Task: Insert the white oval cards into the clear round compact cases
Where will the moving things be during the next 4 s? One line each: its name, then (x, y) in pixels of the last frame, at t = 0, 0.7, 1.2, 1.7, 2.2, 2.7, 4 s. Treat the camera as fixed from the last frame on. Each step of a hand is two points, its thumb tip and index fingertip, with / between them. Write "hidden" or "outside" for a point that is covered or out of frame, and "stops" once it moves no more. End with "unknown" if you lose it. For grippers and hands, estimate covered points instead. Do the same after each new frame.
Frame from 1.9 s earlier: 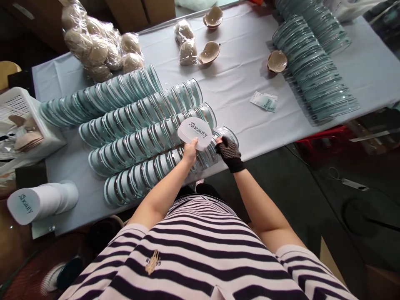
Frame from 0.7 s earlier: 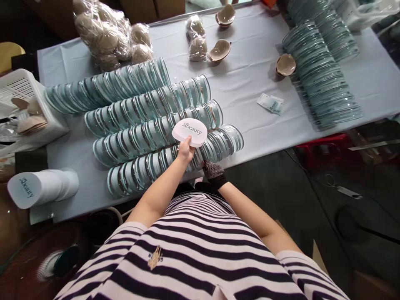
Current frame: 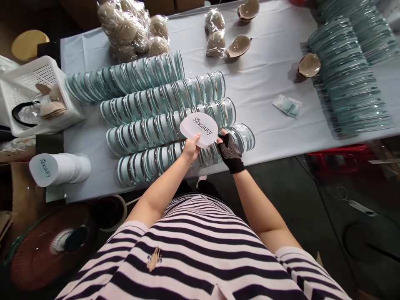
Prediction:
small stack of white oval cards: (199, 129) (186, 131) (185, 133) (185, 135) (188, 135) (175, 136) (172, 136)
white oval card: hidden (204, 176) (199, 161) hidden hidden hidden hidden
left hand: (200, 135)/(198, 128) (184, 134)/(185, 128) (185, 138)/(186, 132) (185, 138)/(186, 133) (188, 140)/(189, 134) (175, 141)/(177, 136) (172, 140)/(172, 134)
right hand: (217, 140)/(217, 136) (210, 181)/(212, 179) (201, 167)/(206, 166) (200, 164)/(200, 165) (202, 145)/(203, 143) (200, 160)/(204, 156) (181, 169)/(180, 167)

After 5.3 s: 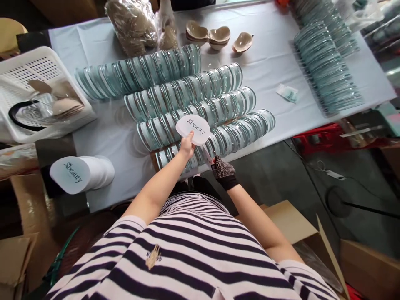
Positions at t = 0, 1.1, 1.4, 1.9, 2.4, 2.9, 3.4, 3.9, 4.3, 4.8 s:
small stack of white oval cards: (193, 129) (192, 137) (181, 133) (180, 134) (180, 134) (180, 133) (175, 140) (168, 136) stops
white oval card: hidden (197, 134) (212, 139) (196, 158) hidden hidden hidden hidden hidden hidden
white oval card: hidden hidden hidden hidden hidden hidden (189, 138) (184, 163) hidden hidden
left hand: (192, 131)/(190, 126) (195, 137)/(194, 133) (183, 136)/(183, 133) (180, 135)/(180, 131) (180, 135)/(178, 131) (181, 136)/(180, 132) (179, 141)/(180, 139) (168, 138)/(168, 135) stops
right hand: (211, 160)/(212, 159) (204, 139)/(206, 126) (215, 150)/(216, 146) (198, 163)/(202, 162) (197, 165)/(196, 166) (195, 160)/(196, 164) (197, 146)/(197, 141) (186, 169)/(191, 166) (187, 166)/(188, 167) (189, 143)/(190, 139)

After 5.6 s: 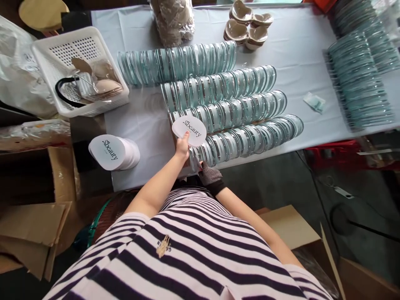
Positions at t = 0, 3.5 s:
small stack of white oval cards: (189, 130) (157, 165)
row of clear round compact cases: (245, 142) (255, 141)
left hand: (188, 131)/(188, 129) (188, 156)/(186, 156)
right hand: (200, 171)/(200, 165) (292, 130)/(282, 124)

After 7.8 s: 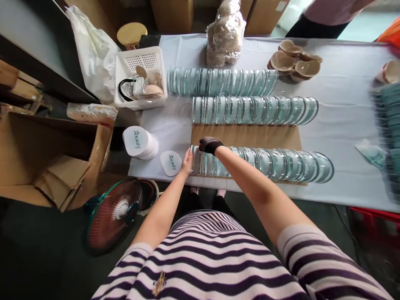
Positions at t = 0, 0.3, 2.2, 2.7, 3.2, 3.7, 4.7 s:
left hand: (190, 152)/(190, 148) (192, 151)/(194, 146) (203, 158)/(204, 151) (202, 158)/(203, 150) (202, 158)/(203, 151) (204, 159)/(205, 150) (219, 164)/(219, 152)
right hand: (200, 149)/(202, 148) (195, 150)/(194, 149) (215, 148)/(215, 148) (208, 185)/(207, 183) (206, 177)/(208, 179) unknown

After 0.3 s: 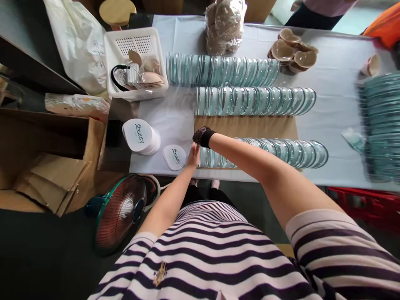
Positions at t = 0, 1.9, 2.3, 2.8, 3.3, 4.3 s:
row of clear round compact cases: (260, 154) (269, 155) stops
left hand: (198, 144)/(198, 139) (209, 150)/(210, 143) (208, 150)/(208, 142) (208, 150)/(208, 143) (210, 151)/(210, 142) (225, 155)/(224, 144)
right hand: (201, 142)/(199, 141) (221, 139)/(221, 140) (214, 176)/(212, 175) (212, 168)/(214, 170) unknown

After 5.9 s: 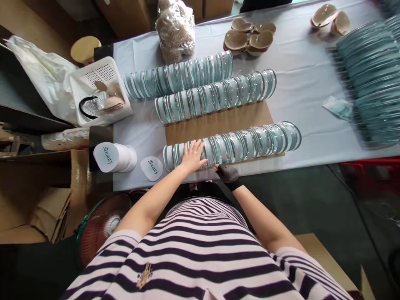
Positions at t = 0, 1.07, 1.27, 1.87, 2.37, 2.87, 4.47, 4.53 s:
left hand: (208, 158)/(206, 142) (216, 155)/(214, 140) (216, 155)/(214, 141) (230, 154)/(228, 137) (229, 155)/(226, 139) (229, 155)/(227, 140) (242, 152)/(240, 137) (242, 152)/(241, 137)

